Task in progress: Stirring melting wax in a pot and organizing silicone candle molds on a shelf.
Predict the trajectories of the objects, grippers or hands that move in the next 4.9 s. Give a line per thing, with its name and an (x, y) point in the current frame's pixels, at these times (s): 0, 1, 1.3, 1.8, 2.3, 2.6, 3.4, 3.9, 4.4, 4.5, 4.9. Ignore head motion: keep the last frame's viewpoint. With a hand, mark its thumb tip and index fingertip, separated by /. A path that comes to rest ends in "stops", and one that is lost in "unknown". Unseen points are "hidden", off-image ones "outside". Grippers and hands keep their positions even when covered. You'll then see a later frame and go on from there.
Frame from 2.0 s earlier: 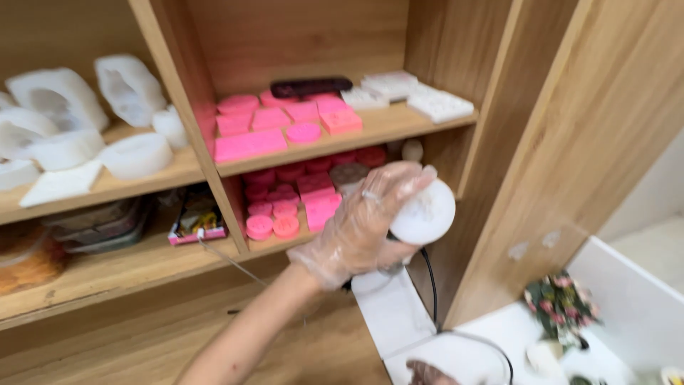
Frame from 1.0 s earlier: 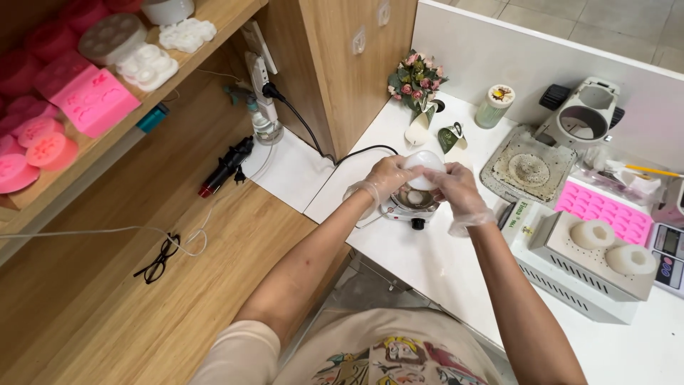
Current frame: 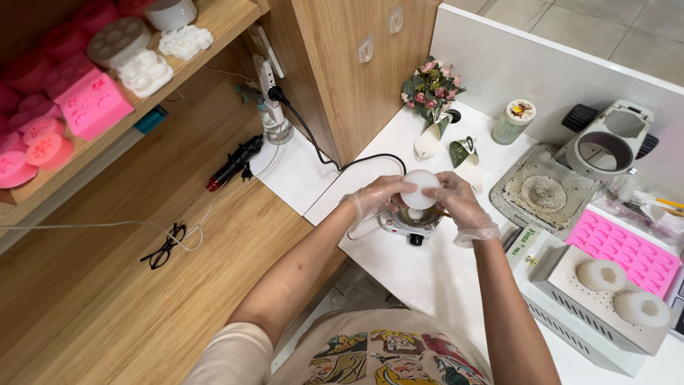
large round white silicone mold: (420, 189) (423, 188) (421, 196) (392, 200) (377, 204) (337, 208) (295, 239) (261, 264) (308, 269) (350, 273) (574, 316)
gold stirring spoon: (442, 213) (442, 213) (442, 213) (442, 213) (442, 213) (442, 213) (442, 213) (412, 207) (403, 206) (419, 196) (419, 196)
left hand: (415, 185)/(413, 191) (421, 189)/(409, 183) (416, 197)/(407, 195) (365, 167)/(400, 165) (355, 172)/(378, 167) (309, 182)/(334, 164) (270, 213)/(291, 206) (239, 238)/(261, 234) (279, 247)/(310, 244) (327, 246)/(354, 244) (546, 289)/(544, 265)
right hand: (428, 190)/(431, 181) (424, 189)/(431, 184) (421, 197)/(432, 190) (400, 228)/(416, 201) (392, 225)/(398, 214) (348, 231)/(349, 217) (318, 238)/(319, 231) (397, 208)/(391, 202) (380, 225)/(386, 217) (371, 282)/(386, 241) (554, 336)/(602, 292)

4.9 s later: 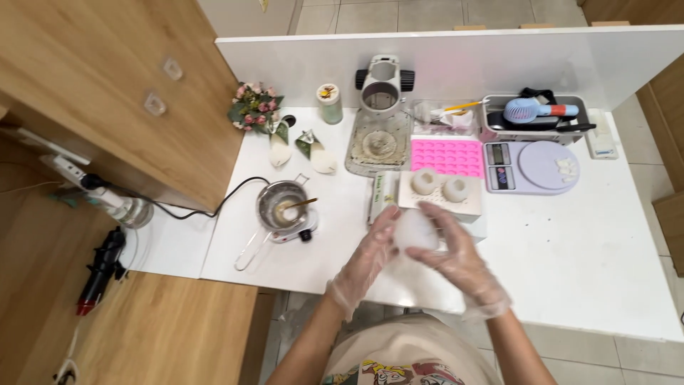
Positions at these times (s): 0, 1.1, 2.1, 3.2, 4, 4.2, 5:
large round white silicone mold: (416, 232) (494, 158) (431, 153) (435, 178) stops
small round white silicone mold: (424, 181) (429, 177) (414, 174) (410, 182) (417, 200) stops
left hand: (384, 226)/(387, 205) (445, 184)/(435, 153) (434, 180)/(409, 143) (426, 189)/(408, 163) (394, 221)/(374, 207) (391, 227)/(374, 216) (339, 288)/(332, 284)
right hand: (403, 256)/(420, 205) (489, 164)/(504, 132) (444, 160)/(439, 119) (447, 186)/(462, 163) (445, 204)/(440, 191) (441, 202)/(440, 195) (322, 205)/(318, 198)

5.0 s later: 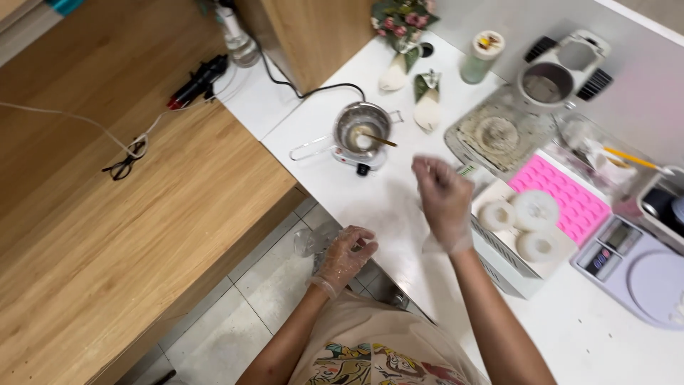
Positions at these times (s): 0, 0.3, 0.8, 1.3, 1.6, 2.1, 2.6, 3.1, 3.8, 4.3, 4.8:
left hand: (376, 246)/(372, 239) (321, 230)/(320, 223) (255, 181)/(256, 178) (259, 172)/(260, 173) (259, 184)/(259, 180) (270, 181)/(271, 177) (273, 183)/(275, 177) (301, 151)/(309, 159) (303, 155)/(307, 162) (302, 155)/(306, 163) (297, 160)/(303, 165)
right hand: (418, 168)/(418, 159) (371, 134)/(367, 131) (343, 131)/(353, 125) (344, 183)/(349, 183) (364, 178)/(356, 178) (370, 176)/(354, 173) (396, 142)/(400, 146) (375, 130)/(374, 127) (368, 133)/(369, 133) (378, 150)/(376, 148) (375, 144)/(387, 143)

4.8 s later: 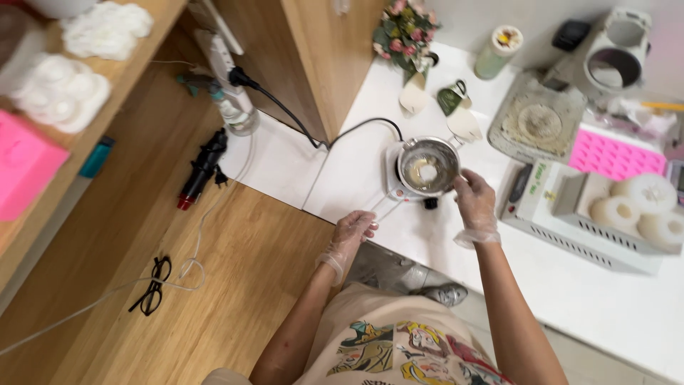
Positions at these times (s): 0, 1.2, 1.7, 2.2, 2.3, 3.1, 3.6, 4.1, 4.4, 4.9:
gold stirring spoon: (451, 179) hidden hidden hidden hidden hidden hidden hidden hidden (426, 190)
left hand: (371, 216)/(374, 219) (211, 347)/(219, 333) outside outside outside outside outside outside outside outside
right hand: (459, 178)/(463, 171) (336, 166)/(333, 166) unknown

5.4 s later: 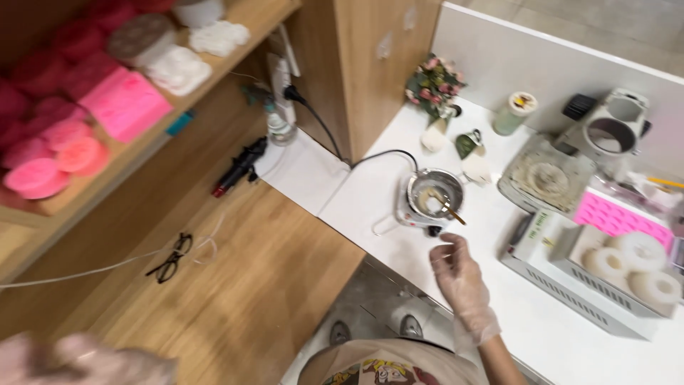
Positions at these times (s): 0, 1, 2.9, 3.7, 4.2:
gold stirring spoon: (450, 210) (457, 190) hidden hidden hidden
right hand: (430, 252)/(439, 237) (481, 185)/(479, 182) unknown

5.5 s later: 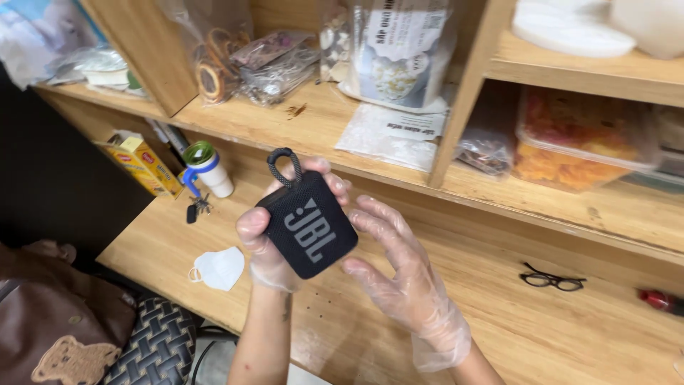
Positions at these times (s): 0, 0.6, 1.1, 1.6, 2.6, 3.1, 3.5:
black JBL portable speaker: (308, 225) (293, 110) (297, 94) stops
left hand: (248, 206)/(315, 163) (305, 89)/(272, 64) (363, 37)/outside (329, 10)/(337, 54) (306, 109)/(294, 153) (363, 159)/(389, 172) (525, 228)/(535, 239)
right hand: (346, 265)/(354, 218) (423, 295)/(424, 278) (419, 294)/(418, 281) (417, 297)/(417, 287) (411, 320)/(412, 305) (447, 354)/(440, 333) outside/(532, 380)

